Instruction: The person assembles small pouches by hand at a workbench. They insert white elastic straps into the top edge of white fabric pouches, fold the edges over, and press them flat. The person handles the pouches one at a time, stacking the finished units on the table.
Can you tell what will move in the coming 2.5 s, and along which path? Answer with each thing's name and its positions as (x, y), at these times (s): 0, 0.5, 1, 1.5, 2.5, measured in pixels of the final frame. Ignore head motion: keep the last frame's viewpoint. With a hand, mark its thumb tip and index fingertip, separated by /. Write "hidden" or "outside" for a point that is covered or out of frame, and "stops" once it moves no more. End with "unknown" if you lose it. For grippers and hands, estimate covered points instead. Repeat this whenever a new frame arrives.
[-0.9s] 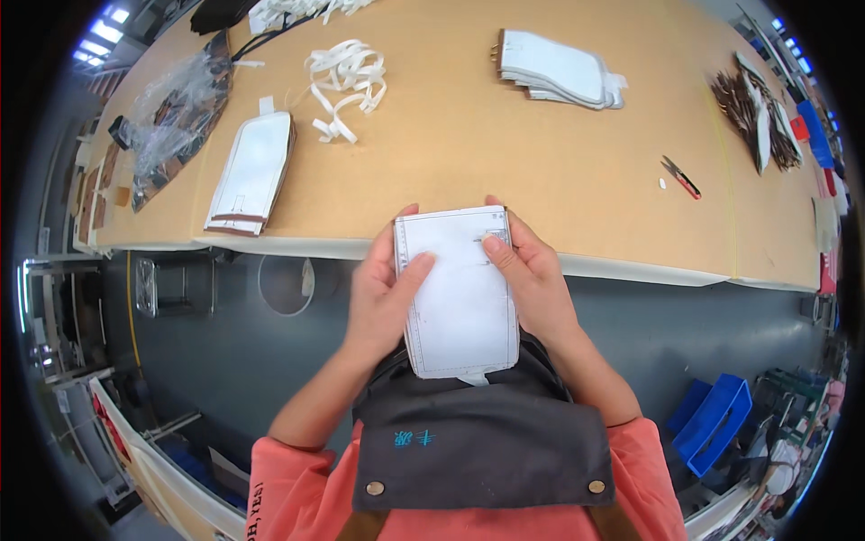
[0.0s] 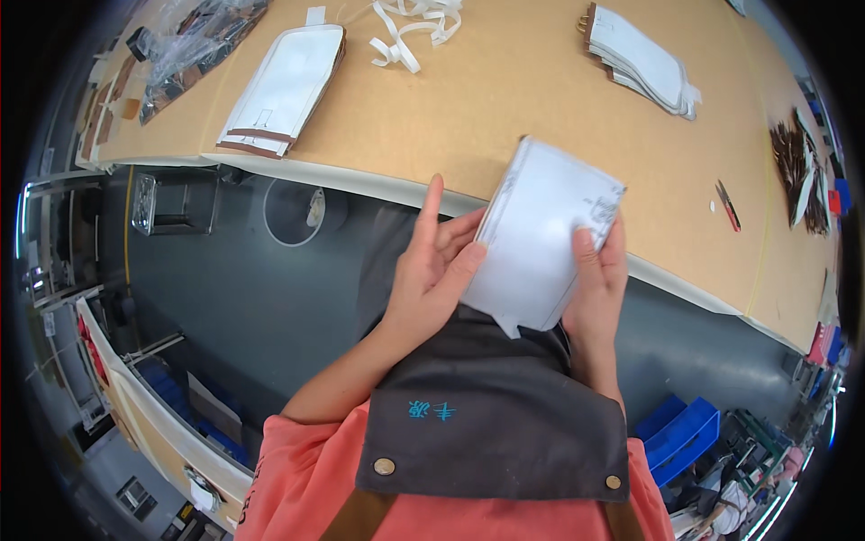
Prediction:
white fabric pouch with brown edge: (543, 233) (571, 232) (592, 238) (584, 233) (619, 223)
left hand: (478, 246)/(442, 182) (479, 267)/(492, 240) (493, 270)/(499, 237) (487, 250)/(490, 235) (509, 303)/(495, 293)
right hand: (583, 226)/(587, 191) (626, 233)/(624, 198) (644, 244)/(652, 206) (636, 239)/(644, 205) (669, 252)/(681, 224)

